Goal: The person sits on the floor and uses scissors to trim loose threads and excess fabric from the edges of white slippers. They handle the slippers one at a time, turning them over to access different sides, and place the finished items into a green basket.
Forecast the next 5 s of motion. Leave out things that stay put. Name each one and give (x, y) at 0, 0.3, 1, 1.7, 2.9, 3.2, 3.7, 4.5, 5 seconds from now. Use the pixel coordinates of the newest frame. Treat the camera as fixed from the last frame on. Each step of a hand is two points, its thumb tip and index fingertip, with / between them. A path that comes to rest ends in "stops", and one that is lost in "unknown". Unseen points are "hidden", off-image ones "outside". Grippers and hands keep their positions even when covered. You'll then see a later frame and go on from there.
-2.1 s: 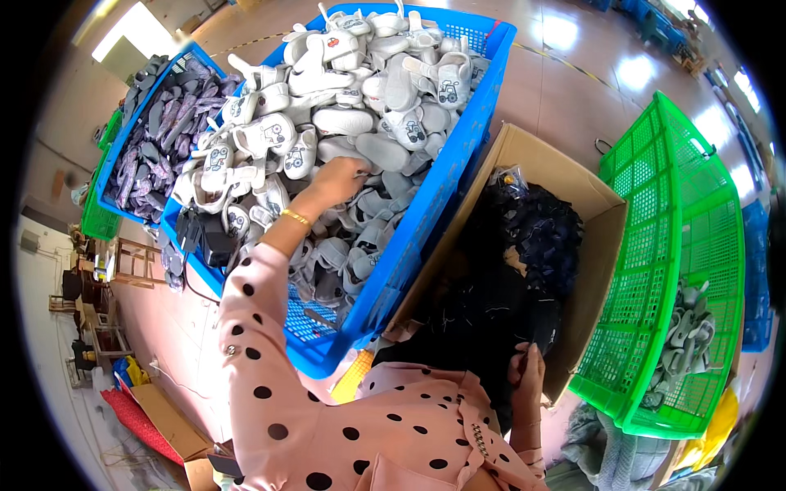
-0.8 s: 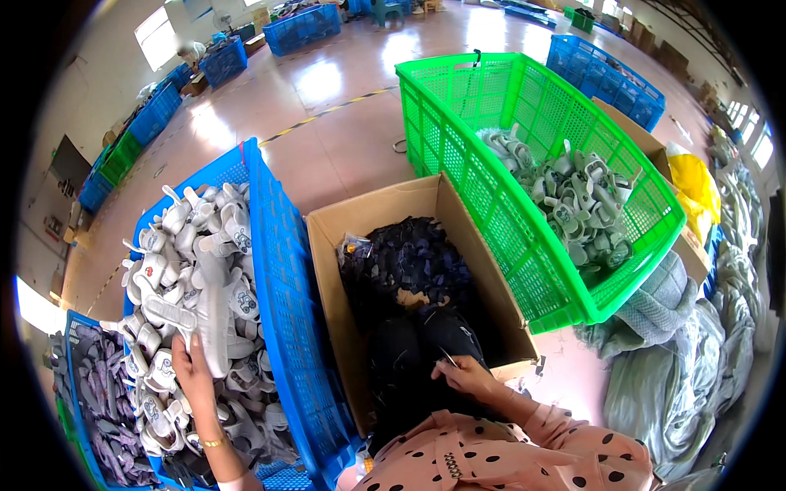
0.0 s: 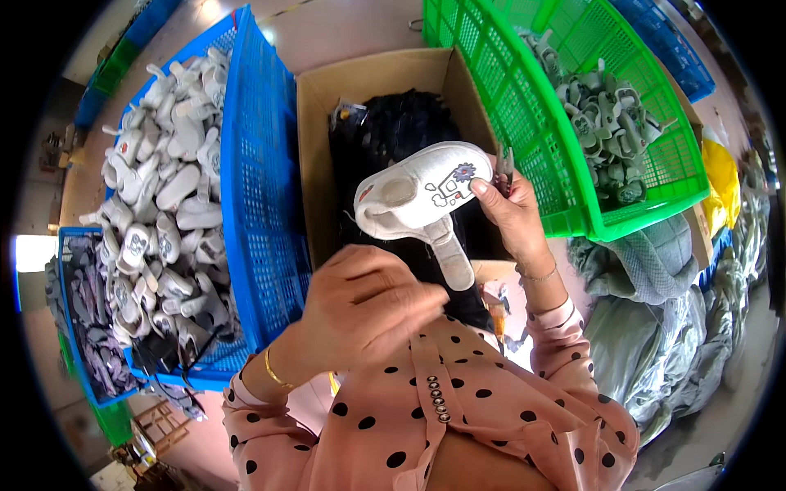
white slipper with cartoon print and strap: (421, 190) (418, 222) (412, 292) (407, 339) (406, 335) (406, 335) (409, 330) (409, 329) (403, 333)
small metal thread scissors: (505, 172) (498, 205) (468, 263) (435, 304) (423, 315) (423, 315) (428, 268) (418, 269) (406, 299)
left hand: (419, 305)/(436, 296) outside/(461, 490) (383, 291)/(384, 284) (399, 324)/(406, 319) unknown
right hand: (473, 181)/(465, 162) (467, 221)/(461, 195) (453, 267)/(457, 246) (418, 318)/(420, 310) (422, 327)/(439, 313) (424, 324)/(439, 311) (440, 275)/(437, 267) (422, 279)/(427, 274) (404, 305)/(408, 297)

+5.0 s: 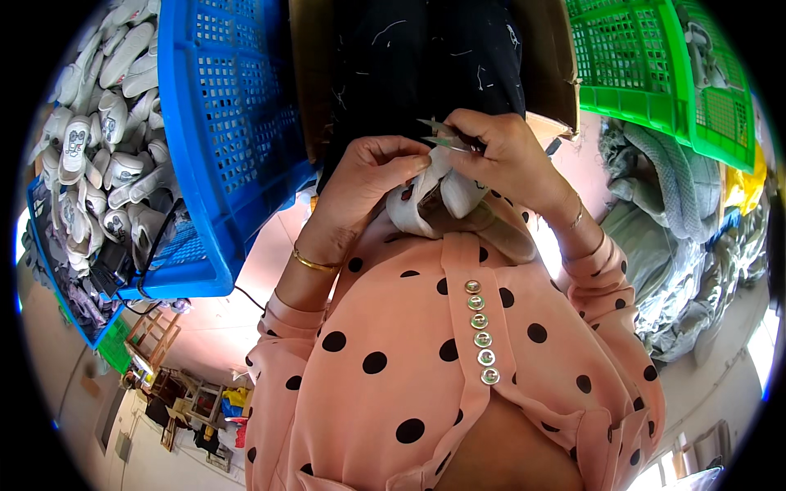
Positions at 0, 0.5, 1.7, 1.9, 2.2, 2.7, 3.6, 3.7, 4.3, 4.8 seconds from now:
small metal thread scissors: (450, 136) (475, 141) (466, 165) (464, 163) (465, 164) (466, 165) (464, 159) (463, 159) (483, 129) (463, 135)
left hand: (423, 161)/(431, 154) (418, 160)/(427, 152) (417, 156)/(426, 156) (416, 158)/(427, 156) (416, 158)/(425, 155) (416, 163)/(428, 157) (415, 161)/(425, 155) (415, 160)/(426, 154) (420, 162)/(432, 157) (426, 154)/(434, 120)
right hand: (447, 146)/(451, 134) (451, 154)/(457, 149) (453, 181)/(488, 163) (453, 178)/(488, 164) (453, 180)/(490, 167) (453, 180)/(490, 173) (460, 176)/(498, 164) (461, 177)/(498, 165) (464, 157)/(478, 143) (457, 148)/(470, 139)

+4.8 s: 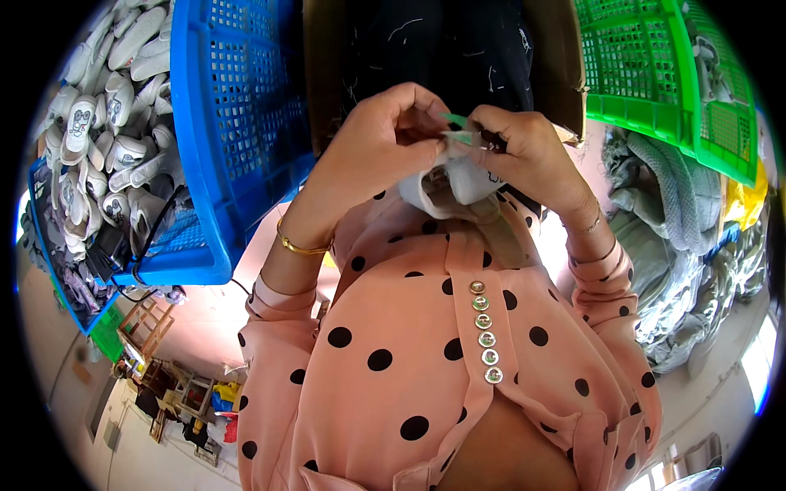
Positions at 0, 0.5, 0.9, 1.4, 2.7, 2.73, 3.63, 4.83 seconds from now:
white slipper with cartoon print and strap: (452, 176) (466, 141) (464, 151) (466, 136) (475, 141) (478, 144) (460, 175) (464, 173)
small metal thread scissors: (473, 134) (529, 91) (536, 110) (545, 120) (501, 99) (496, 108) (508, 127) (512, 123)
left hand: (435, 150)/(445, 117) (438, 109)/(445, 94) (440, 103)/(442, 101) (358, 93)/(344, 52) (472, 197)/(463, 158) (473, 199)/(463, 162) (462, 146)/(467, 133) (474, 142)/(478, 132)
right hand: (466, 146)/(479, 138) (500, 99)/(502, 116) (506, 114)/(505, 131) (515, 119)/(514, 132) (499, 114)/(515, 101) (498, 122)/(512, 108) (501, 141)/(511, 141) (507, 134)/(512, 128)

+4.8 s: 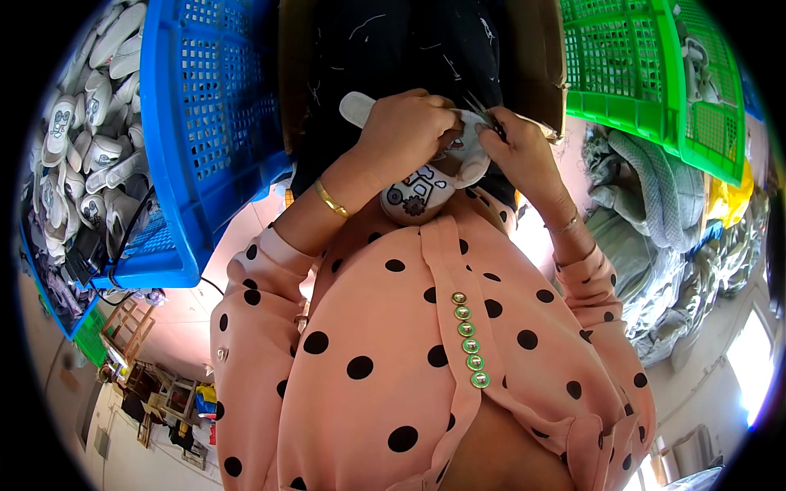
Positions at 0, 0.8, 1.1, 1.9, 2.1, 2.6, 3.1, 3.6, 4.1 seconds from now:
white slipper with cartoon print and strap: (436, 169) (438, 170) (439, 171) (443, 171) (442, 172) (442, 172) (439, 168) (444, 146) (444, 138)
left hand: (447, 137)/(452, 128) (431, 138)/(430, 137) (434, 143)/(436, 140) (431, 147)/(443, 140) (430, 148)/(443, 142) (431, 143)/(437, 137) (425, 138)/(438, 122) (401, 207)/(403, 192) (442, 114)/(449, 88)
right hand: (482, 129)/(487, 123) (490, 147)/(525, 137) (511, 145)/(519, 134) (507, 142)/(504, 141) (504, 141)/(502, 142) (503, 145)/(504, 140) (475, 136)/(495, 116) (489, 132)/(482, 84) (484, 143)/(484, 90)

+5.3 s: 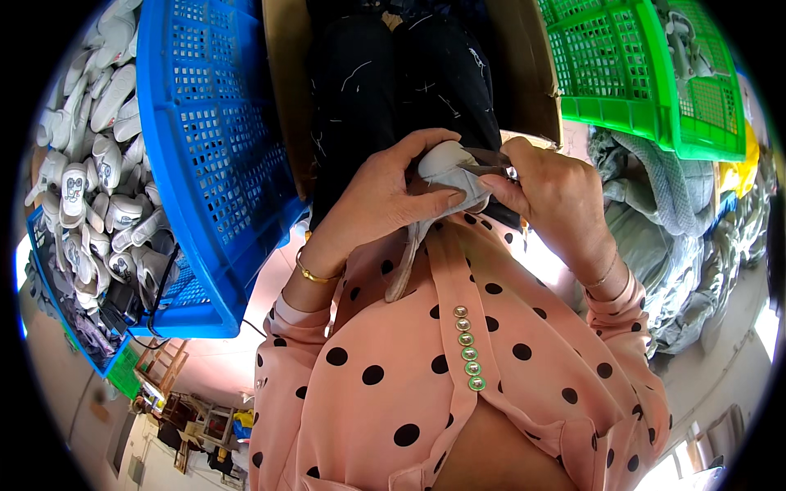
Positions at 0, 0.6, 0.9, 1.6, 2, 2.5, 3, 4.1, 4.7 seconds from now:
white slipper with cartoon print and strap: (448, 184) (449, 185) (449, 185) (440, 190) (439, 189) (443, 185) (422, 188) (413, 174) (420, 177)
small metal thread scissors: (493, 163) (490, 166) (490, 165) (482, 140) (468, 159) (461, 157) (438, 140) (444, 126) (436, 125)
right hand: (483, 181)/(522, 169) (479, 181)/(516, 174) (478, 180)/(512, 175) (493, 138)/(476, 173) (469, 175)/(490, 172) (461, 168)/(479, 167) (430, 146)/(426, 140) (436, 139)/(437, 144) (444, 135)/(440, 139)

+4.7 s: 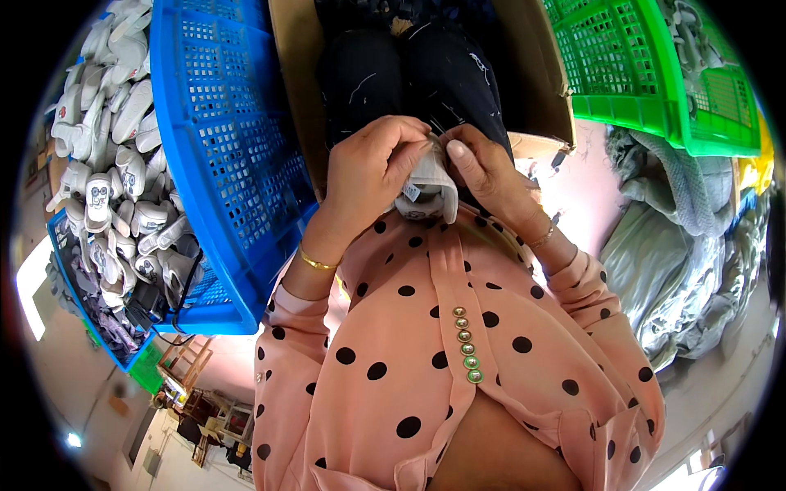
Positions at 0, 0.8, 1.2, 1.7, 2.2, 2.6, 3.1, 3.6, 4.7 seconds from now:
white slipper with cartoon print and strap: (426, 184) (430, 178) (433, 175) (458, 187) (465, 183) (467, 175) (466, 188) stops
small metal thread scissors: (441, 133) (445, 141) (463, 122) (473, 135) (487, 136) (483, 145) (504, 155) (500, 155) (503, 161)
left hand: (421, 144)/(418, 140) (418, 129)/(414, 127) (407, 135)/(411, 123) (426, 161)/(439, 127) (438, 165)/(437, 163) (431, 137)/(432, 151) (446, 183)/(447, 161) (439, 168)/(438, 172) (431, 155)/(437, 163)
right hand: (447, 143)/(446, 145) (444, 155)/(479, 152) (461, 141)/(473, 130) (467, 159)/(465, 138) (474, 154)/(482, 141) (473, 165)/(477, 148) (475, 172)/(472, 150) (473, 173)/(471, 149) (476, 180)/(473, 151)

